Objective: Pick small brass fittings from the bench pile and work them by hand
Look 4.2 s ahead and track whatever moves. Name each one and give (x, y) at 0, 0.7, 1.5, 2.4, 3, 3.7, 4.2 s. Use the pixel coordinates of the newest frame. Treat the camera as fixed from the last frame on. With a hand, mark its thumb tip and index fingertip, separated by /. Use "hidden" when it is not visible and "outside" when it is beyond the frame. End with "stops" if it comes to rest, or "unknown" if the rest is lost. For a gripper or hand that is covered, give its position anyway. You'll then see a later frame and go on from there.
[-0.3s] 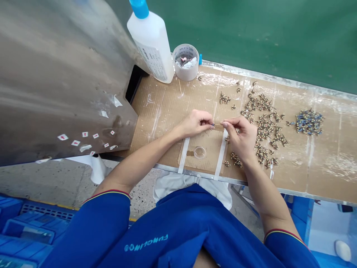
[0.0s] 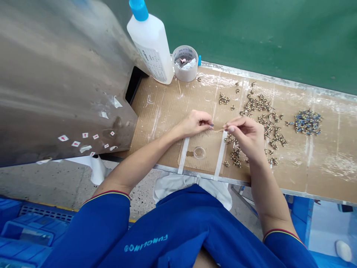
small brass fitting: hidden hidden (221, 117) (214, 122) stops
right hand: (223, 128)/(223, 131) (230, 108)/(230, 106) (221, 118)/(220, 118) (212, 123)/(212, 125) (212, 128)/(213, 131) stops

